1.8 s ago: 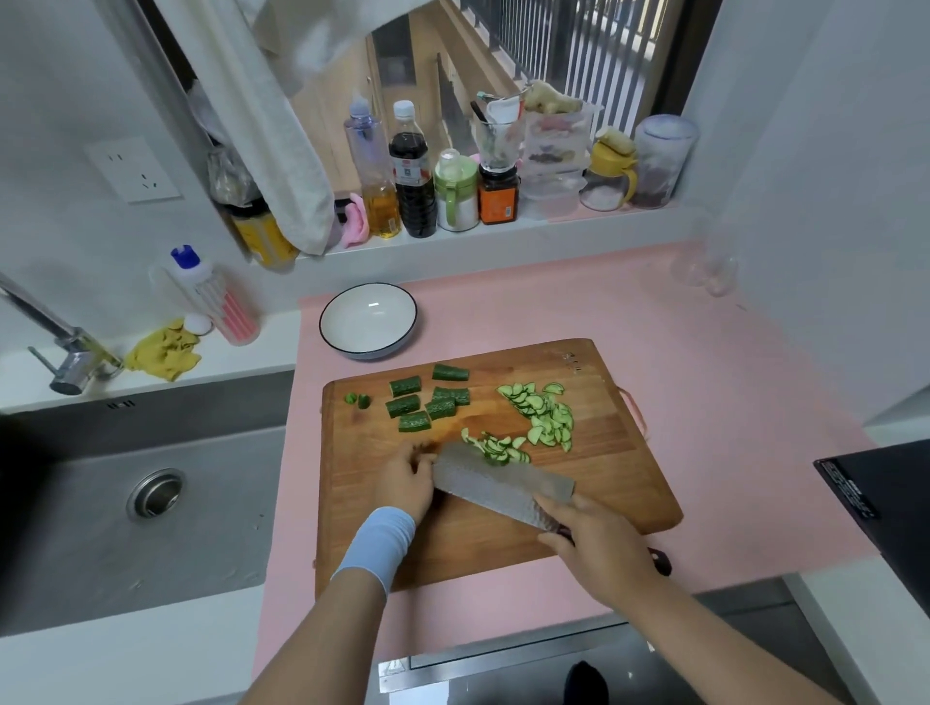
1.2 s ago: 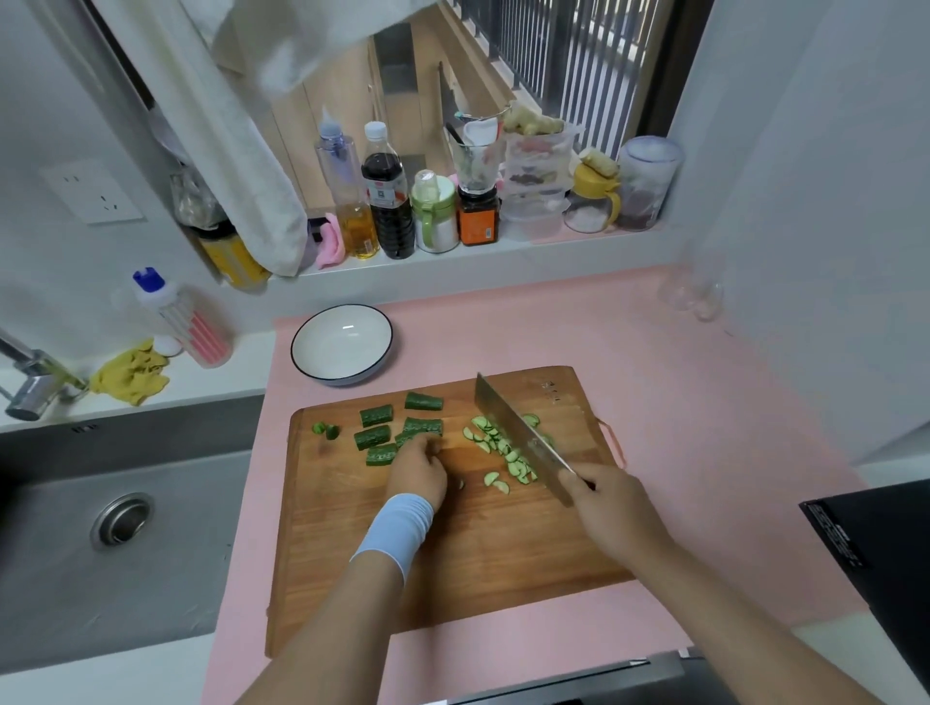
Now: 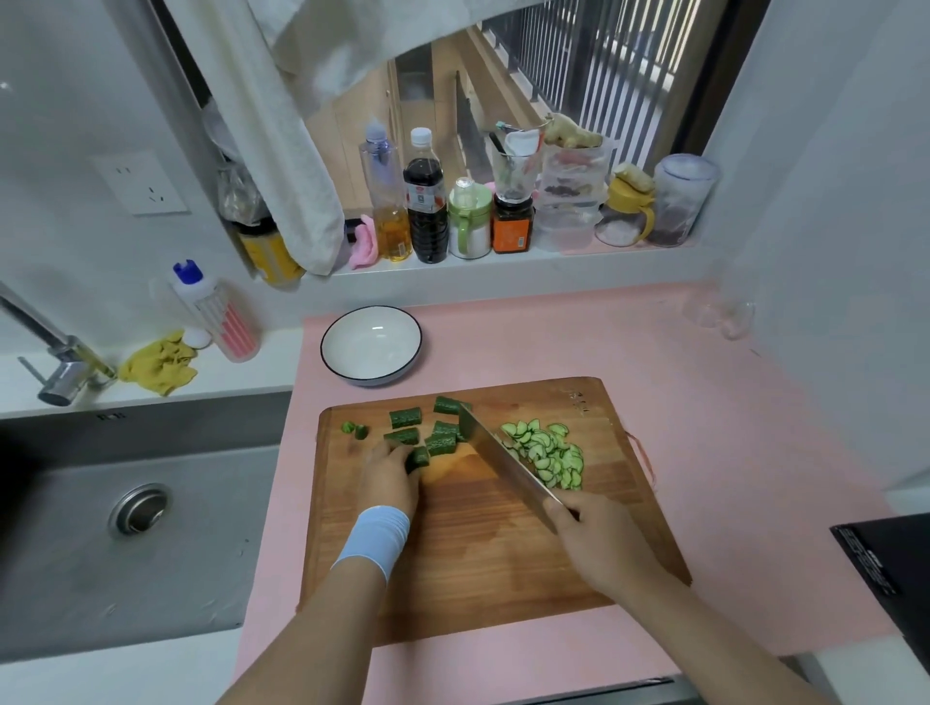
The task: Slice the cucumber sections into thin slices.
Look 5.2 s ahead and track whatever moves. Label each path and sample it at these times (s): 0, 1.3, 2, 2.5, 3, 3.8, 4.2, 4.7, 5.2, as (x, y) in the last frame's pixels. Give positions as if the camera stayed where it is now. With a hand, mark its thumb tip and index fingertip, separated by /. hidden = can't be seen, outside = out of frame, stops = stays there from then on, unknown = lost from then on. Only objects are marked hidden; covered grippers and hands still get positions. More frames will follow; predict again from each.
steel cleaver with dark handle: (517, 472) (486, 525) (518, 479) (554, 466) (563, 488) (538, 466) (533, 462) (554, 458) (510, 481)
dark green cucumber section: (417, 459) (451, 502) (461, 491) hidden hidden hidden hidden (443, 510) (451, 510)
left hand: (410, 466)/(409, 448) (453, 524)/(457, 511) (464, 489)/(456, 486) (454, 434)/(470, 423) (502, 442)/(536, 440) (489, 479)/(482, 466) (484, 477)/(467, 461) (514, 462)/(511, 456) (455, 513)/(453, 495)
right hand: (552, 497)/(547, 527) (519, 541)/(501, 518) (548, 502)/(532, 478) (587, 513)/(577, 483) (618, 567)/(581, 513) (570, 487)/(549, 469) (564, 482)/(544, 467) (583, 478)/(564, 460) (546, 507)/(536, 526)

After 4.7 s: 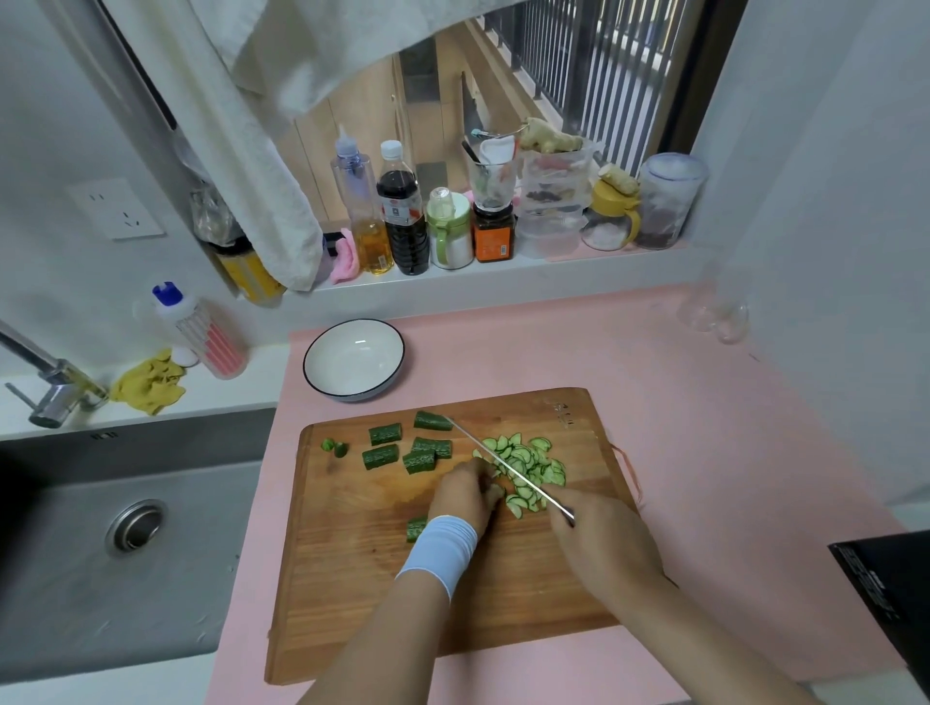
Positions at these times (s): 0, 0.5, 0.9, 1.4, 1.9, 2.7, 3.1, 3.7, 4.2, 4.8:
steel cleaver with dark handle: (523, 478) (477, 504) (455, 542) (448, 546) (451, 536) (450, 548) (443, 538) (439, 544) (428, 529) (435, 544)
left hand: (490, 480)/(488, 473) (429, 534)/(427, 514) (424, 545)/(421, 538) (423, 536)/(427, 529) (421, 543)/(423, 539) (421, 537)/(425, 531) (425, 542)/(424, 535) stops
right hand: (552, 500)/(535, 480) (513, 531)/(504, 550) (489, 559)/(467, 550) (487, 560)/(469, 529) (486, 552)/(468, 548) (487, 564)/(469, 533) (478, 554)/(458, 537) (476, 562)/(457, 537) (460, 543)/(445, 536) (470, 562)/(454, 553)

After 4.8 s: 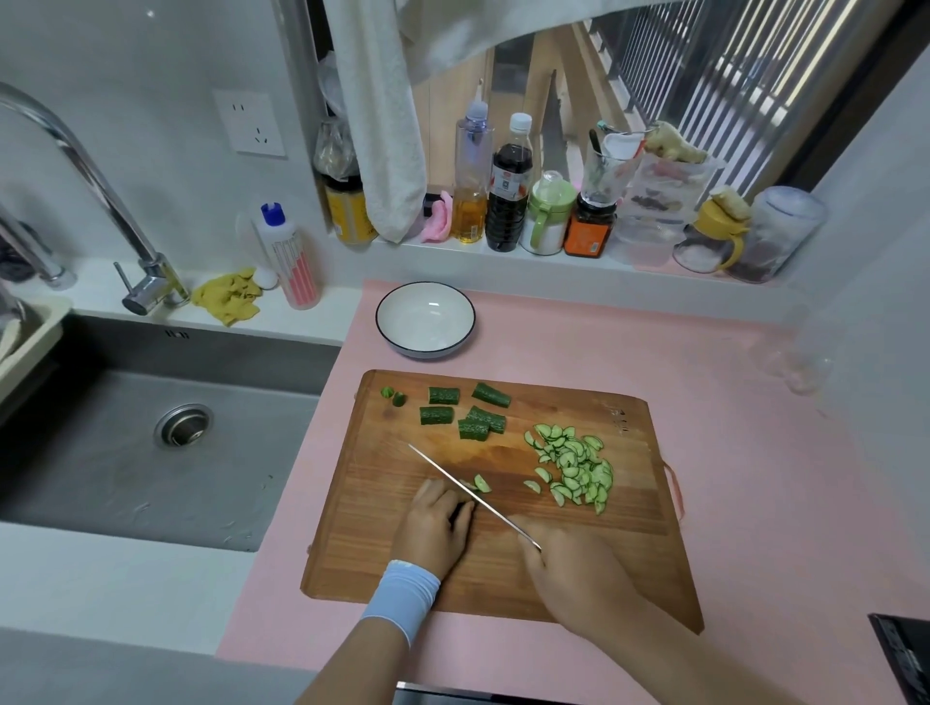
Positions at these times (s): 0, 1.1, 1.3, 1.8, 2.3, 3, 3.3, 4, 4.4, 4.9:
steel cleaver with dark handle: (488, 506) (497, 513) (497, 511) (469, 491) (492, 508) (478, 502) (500, 518) (478, 504) (500, 519) (468, 498)
right hand: (522, 531)/(503, 520) (530, 534)/(512, 527) (528, 533)/(512, 530) (496, 510)/(481, 500) (528, 534)/(521, 571) (511, 524)/(493, 504) (536, 541)/(515, 530) (512, 529)/(492, 517) (536, 548)/(543, 588) (499, 519)/(484, 522)

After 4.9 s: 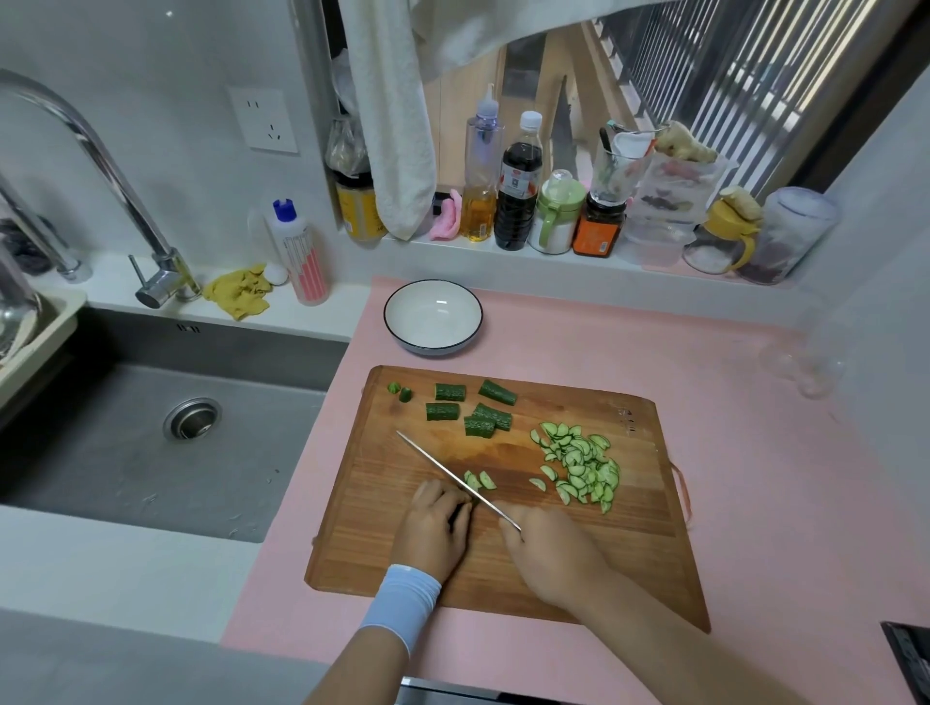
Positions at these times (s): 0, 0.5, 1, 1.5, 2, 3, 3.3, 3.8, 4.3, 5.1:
steel cleaver with dark handle: (474, 493) (503, 518) (471, 490) (499, 514) (467, 489) (471, 493) (465, 489) (488, 508) (467, 491) (477, 506)
right hand: (505, 515)/(490, 518) (542, 545)/(558, 583) (501, 514)/(488, 517) (532, 541)/(535, 578) (498, 515)/(484, 520) (502, 521)/(496, 544) (495, 516)/(482, 524) (518, 535)/(497, 564) (498, 520)/(489, 536) (512, 535)/(503, 565)

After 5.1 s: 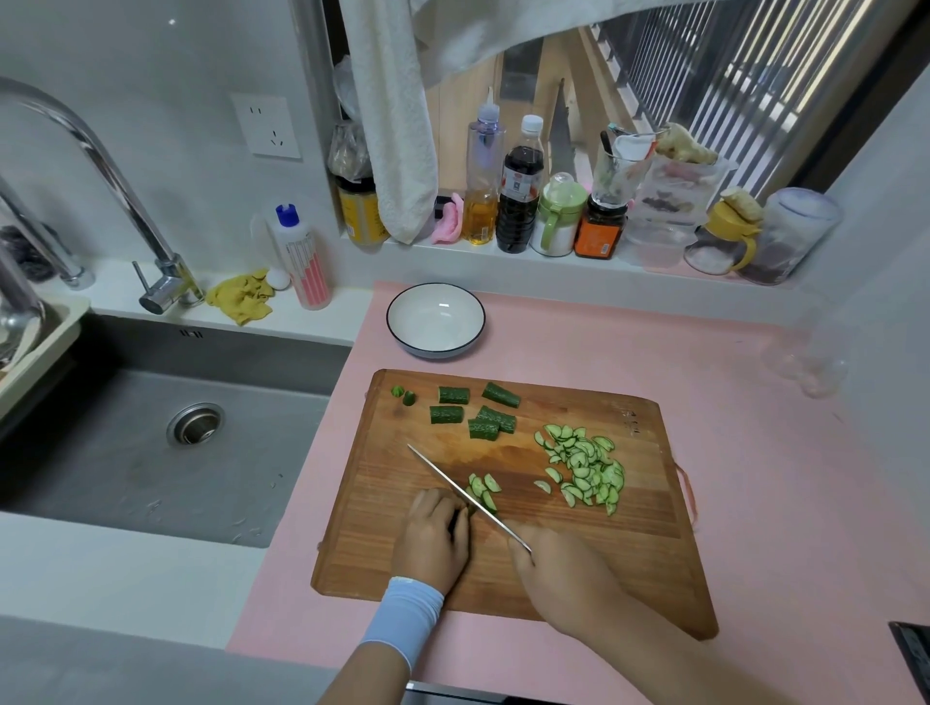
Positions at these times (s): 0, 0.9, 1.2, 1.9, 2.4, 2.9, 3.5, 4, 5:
steel cleaver with dark handle: (482, 509) (497, 524) (483, 508) (487, 515) (465, 499) (480, 512) (466, 498) (475, 505) (466, 496)
right hand: (517, 537)/(509, 567) (532, 559)/(542, 593) (515, 538)/(513, 571) (516, 544)/(502, 576) (494, 525)/(477, 528) (514, 540)/(509, 579) (495, 524)/(484, 538) (505, 534)/(500, 558) (494, 526)/(489, 547)

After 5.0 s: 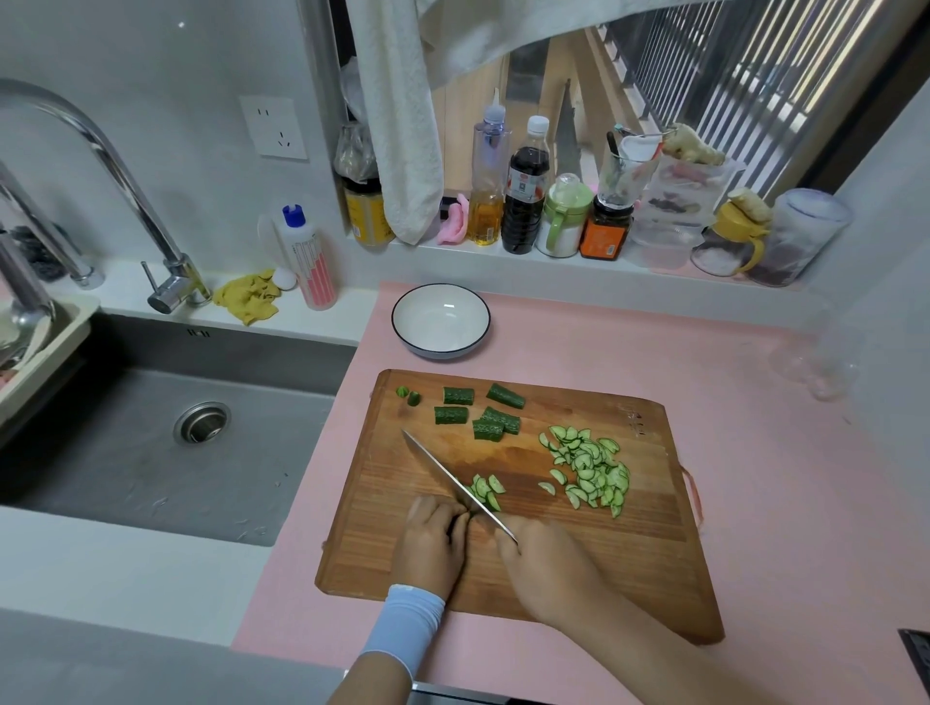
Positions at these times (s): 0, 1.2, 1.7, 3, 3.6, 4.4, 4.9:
steel cleaver with dark handle: (471, 497) (475, 492) (523, 476) (580, 500) (559, 494) (555, 445) (549, 482)
bunch of thin cucumber slices: (487, 491) (487, 491) (487, 491) (534, 477) (532, 468) (530, 478) (549, 477)
left hand: (462, 520)/(461, 518) (465, 516)/(456, 509) (451, 486)/(453, 464) (523, 477)/(540, 492) (474, 464)/(507, 466) (507, 500)/(489, 474) (438, 457)/(460, 448)
right hand: (498, 528)/(494, 548) (506, 528)/(495, 551) (563, 497)/(543, 473) (651, 550)/(625, 533) (607, 497)/(590, 493) (585, 481)/(565, 477) (576, 519)/(554, 524)

